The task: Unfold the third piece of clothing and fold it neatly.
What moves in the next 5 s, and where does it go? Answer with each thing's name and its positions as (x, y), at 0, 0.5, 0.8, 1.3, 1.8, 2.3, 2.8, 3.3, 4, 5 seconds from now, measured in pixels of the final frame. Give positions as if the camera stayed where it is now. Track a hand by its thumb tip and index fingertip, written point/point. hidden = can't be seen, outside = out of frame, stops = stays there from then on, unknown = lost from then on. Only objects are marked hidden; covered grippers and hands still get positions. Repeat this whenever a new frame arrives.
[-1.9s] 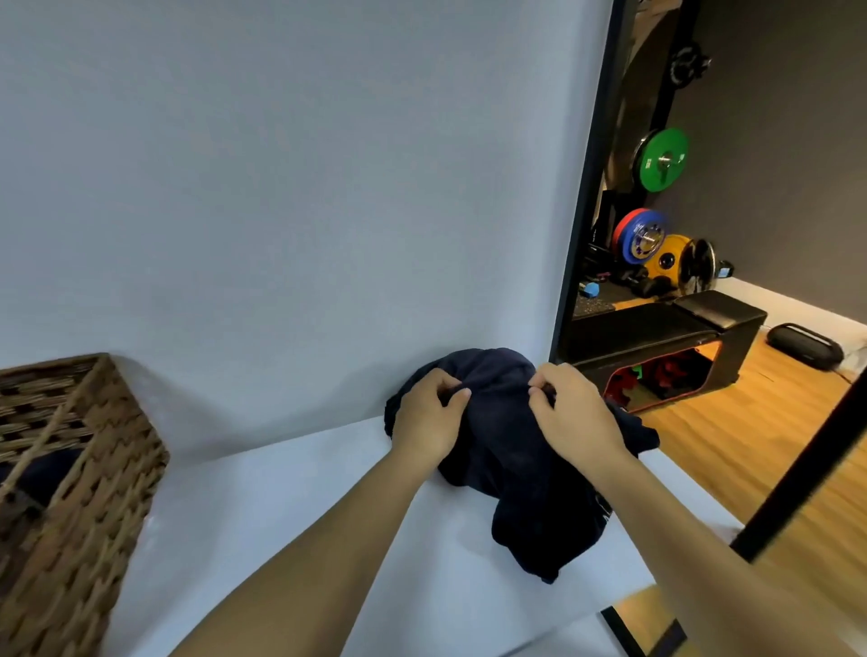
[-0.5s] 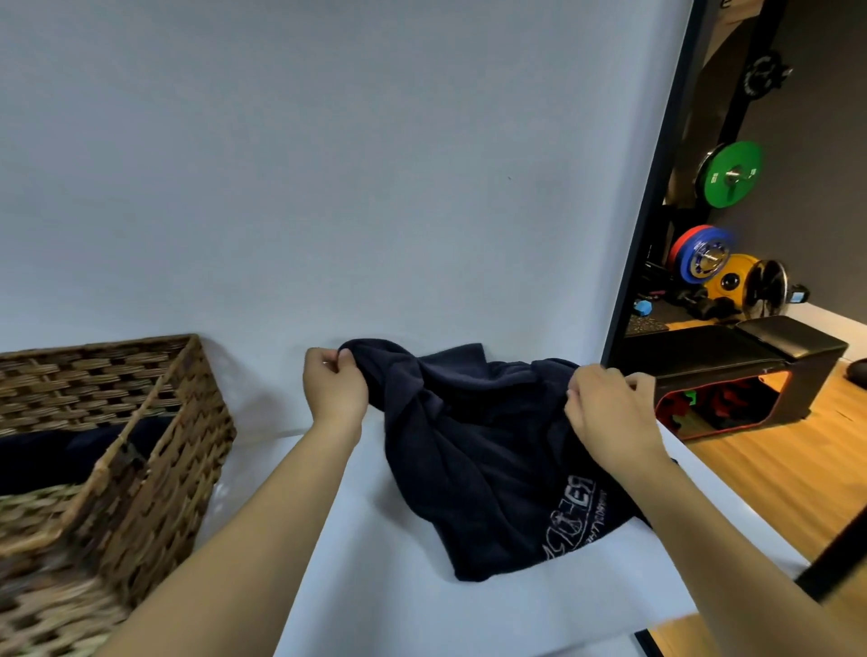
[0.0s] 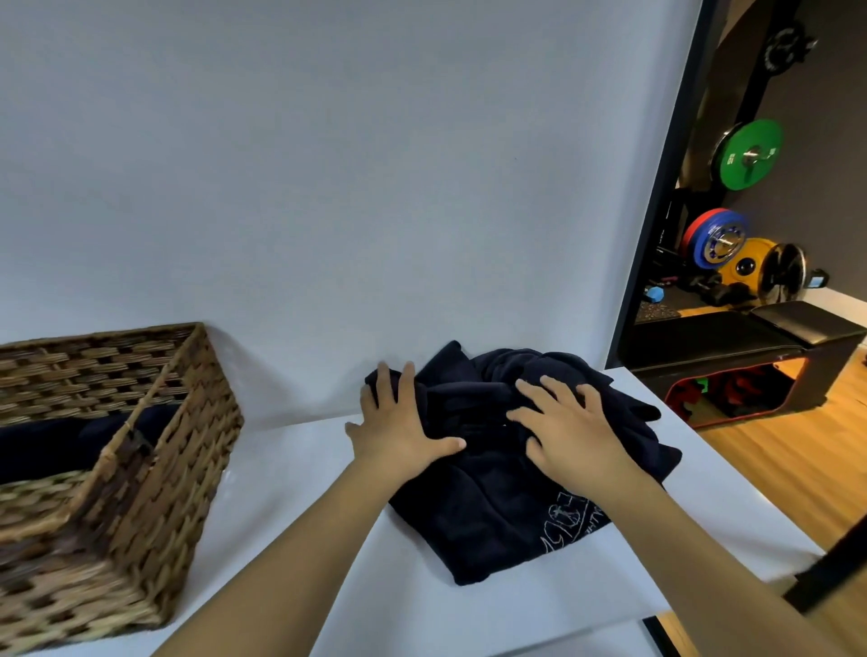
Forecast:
navy towel with white logo: (488, 481) (459, 464) (439, 472) (445, 395) (431, 422) (385, 482) (395, 464) (328, 559) outside outside
left hand: (454, 442)/(401, 369) (394, 375)/(393, 362) (378, 447)/(353, 445) (328, 304)/(331, 312) (313, 323)/(318, 353) (308, 471)/(288, 483) (262, 414)/(261, 448) (167, 544)/(206, 578) outside outside
right hand: (533, 434)/(516, 414) (477, 438)/(486, 418) (472, 438)/(485, 416) (481, 325)/(497, 328) (469, 363)/(494, 390) (444, 450)/(438, 452) (455, 374)/(481, 383) (452, 518)/(471, 474) outside outside

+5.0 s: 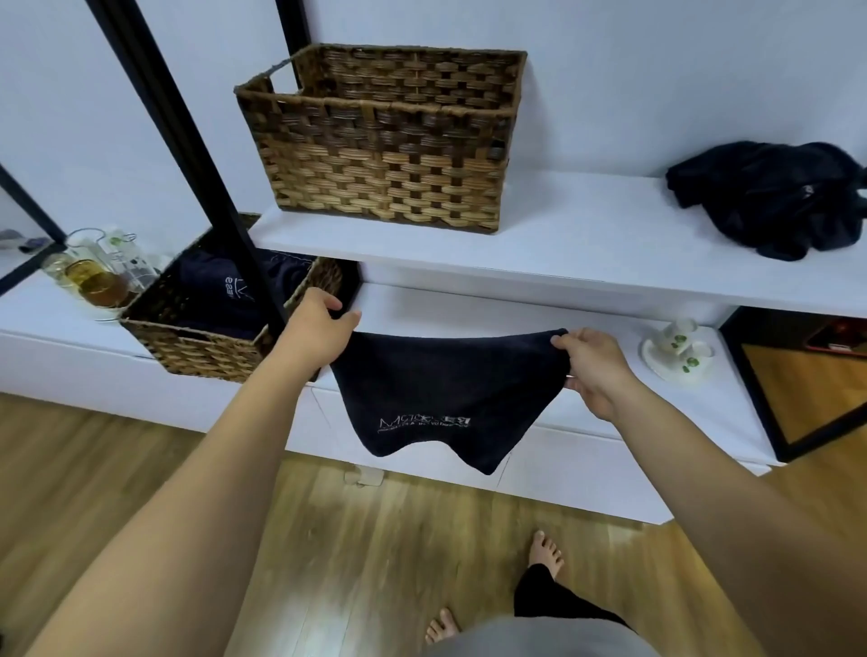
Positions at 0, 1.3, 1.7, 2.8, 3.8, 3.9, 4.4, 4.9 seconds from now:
navy towel with white logo: (447, 390) (656, 202) outside (616, 226) (603, 221) (601, 217) (610, 215) (616, 217)
left hand: (356, 308)/(342, 305) outside/(595, 9) outside (626, 223)/(602, 232) (660, 189)/(665, 208) (658, 195)/(672, 206) (688, 147)/(683, 147) (670, 129)/(673, 152)
right hand: (557, 343)/(557, 346) outside/(865, 30) outside (699, 240)/(698, 247) (668, 177)/(667, 179) (667, 174)/(668, 176) (684, 155)/(677, 167) (698, 144)/(697, 140)

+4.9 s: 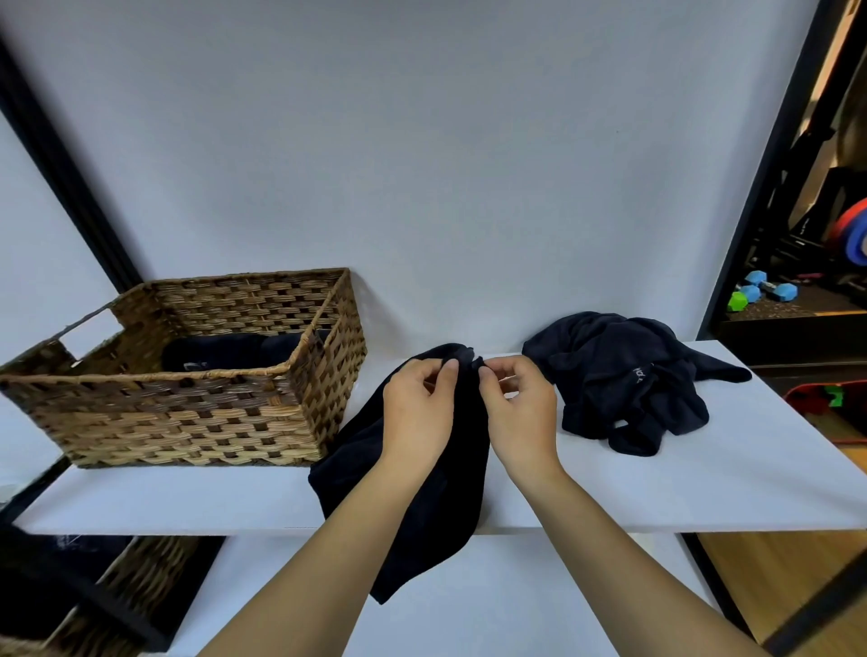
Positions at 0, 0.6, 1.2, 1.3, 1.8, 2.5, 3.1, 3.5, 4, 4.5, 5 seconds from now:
navy towel with white logo: (413, 467) (415, 469) (419, 480) (421, 480) (434, 430) (434, 377) (425, 362) (440, 307) (459, 313) (502, 353) (498, 209)
left hand: (451, 361)/(461, 385) (463, 374)/(475, 370) (468, 378)/(482, 358) (469, 375)/(484, 364) (378, 275)/(390, 271) (271, 242)/(276, 240) (259, 216)/(266, 216) (241, 146)/(247, 146) (251, 176)/(262, 176) (290, 208)/(295, 209) (312, 143)/(316, 143)
right hand: (487, 371)/(482, 369) (480, 380)/(475, 378) (484, 378)/(473, 369) (486, 379)/(475, 370) (514, 414)/(504, 413) (597, 350)/(582, 343) (583, 307)/(621, 328) (639, 171)/(655, 171) (682, 152)/(669, 192) (724, 161)/(702, 178) (720, 94)/(697, 118)

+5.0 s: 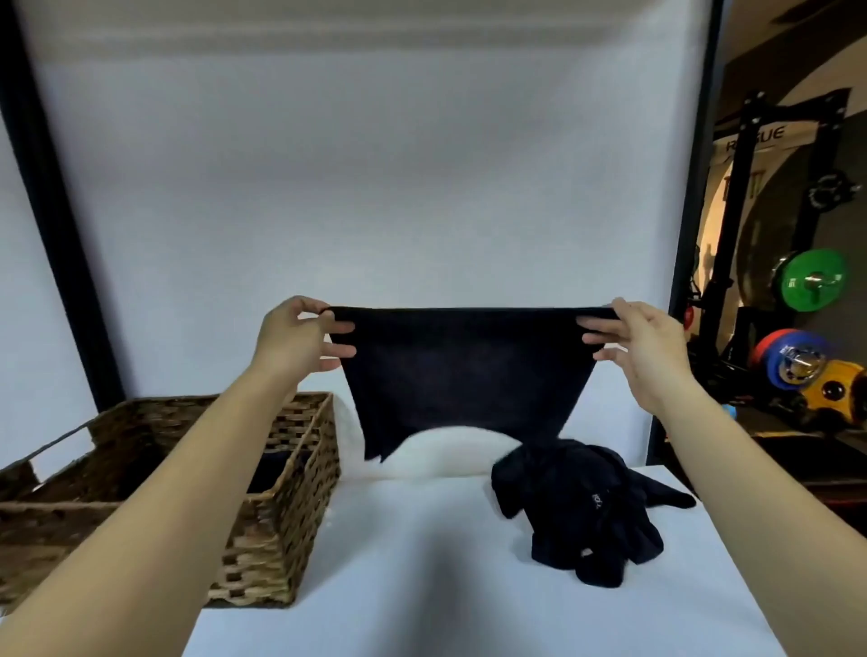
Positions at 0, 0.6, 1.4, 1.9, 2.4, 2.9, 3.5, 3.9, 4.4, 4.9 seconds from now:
navy towel with white logo: (467, 368) (464, 567) (384, 576) (378, 584) (380, 579) (381, 583) (382, 578) (375, 588) (356, 586) (416, 494)
left hand: (324, 314)/(327, 313) outside outside outside/(308, 644) outside/(325, 643) (307, 656)/(318, 639) (315, 592)/(322, 585) (308, 555)/(313, 550) (289, 430)/(288, 431) (350, 364)/(363, 362)
right hand: (616, 301)/(604, 314) (606, 620)/(618, 622) (331, 656)/(332, 645) (323, 653)/(318, 640) outside (460, 654)/(458, 635) (459, 635)/(445, 634) (440, 586)/(456, 596) (458, 448)/(457, 447) (478, 367)/(483, 362)

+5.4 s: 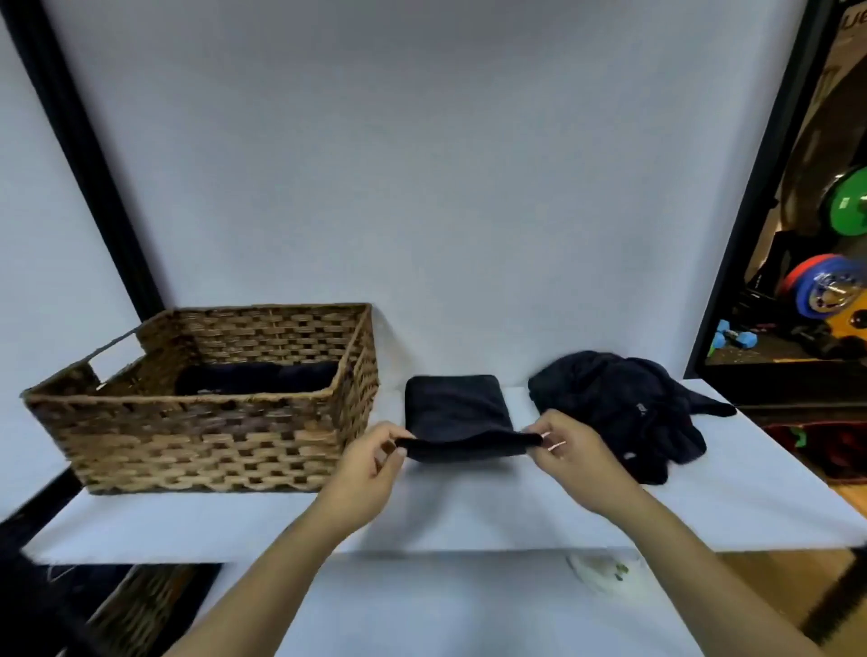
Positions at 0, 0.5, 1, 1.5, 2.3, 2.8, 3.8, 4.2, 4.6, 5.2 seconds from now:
navy towel with white logo: (461, 420) (454, 487) (458, 478) (464, 483) (457, 480) (459, 476) (458, 470) (458, 483) stops
left hand: (402, 450)/(415, 445) (451, 611)/(450, 548) (413, 543)/(415, 546) (421, 528)/(432, 518) (445, 559)/(441, 526) (425, 520)/(433, 532) (447, 527)/(441, 519) (440, 508)/(436, 529) (453, 515)/(444, 521) (458, 512)/(444, 509)
right hand: (529, 453)/(527, 448) (481, 609)/(478, 550) (509, 535)/(502, 531) (507, 530)/(525, 543) (490, 558)/(491, 534) (498, 509)/(507, 537) (492, 540)/(494, 506) (489, 511)/(504, 528) (481, 492)/(502, 508) (484, 532)/(491, 503)

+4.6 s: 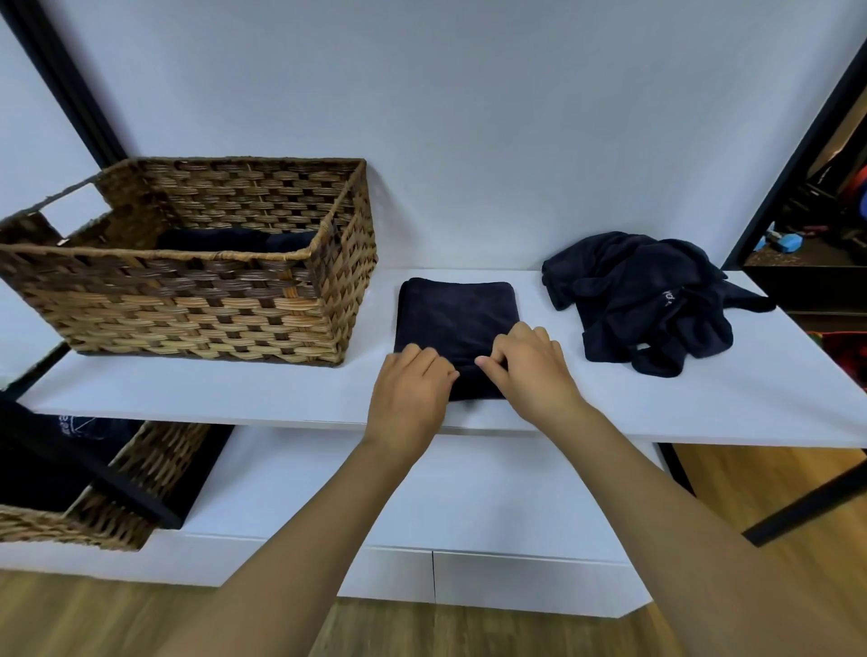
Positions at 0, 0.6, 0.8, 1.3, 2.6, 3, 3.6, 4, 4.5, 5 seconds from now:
navy towel with white logo: (458, 339) (460, 343) (457, 344) (456, 336) (458, 356) (462, 352) (464, 358) (465, 367) stops
left hand: (451, 374)/(441, 379) (456, 371)/(443, 369) (454, 357)/(438, 373) (455, 350)/(444, 357) (464, 340)/(439, 371) (455, 357)/(436, 369) (458, 337)/(442, 354) (475, 348)/(438, 372) (467, 342)/(447, 356) (465, 327)/(441, 362)
right hand: (482, 355)/(503, 371) (482, 391)/(492, 366) (484, 376)/(497, 374) (478, 338)/(500, 357) (486, 362)/(505, 377) (494, 329)/(513, 363) (494, 337)/(507, 365) (499, 345)/(509, 373) (500, 346)/(510, 372) (500, 360)/(513, 364)

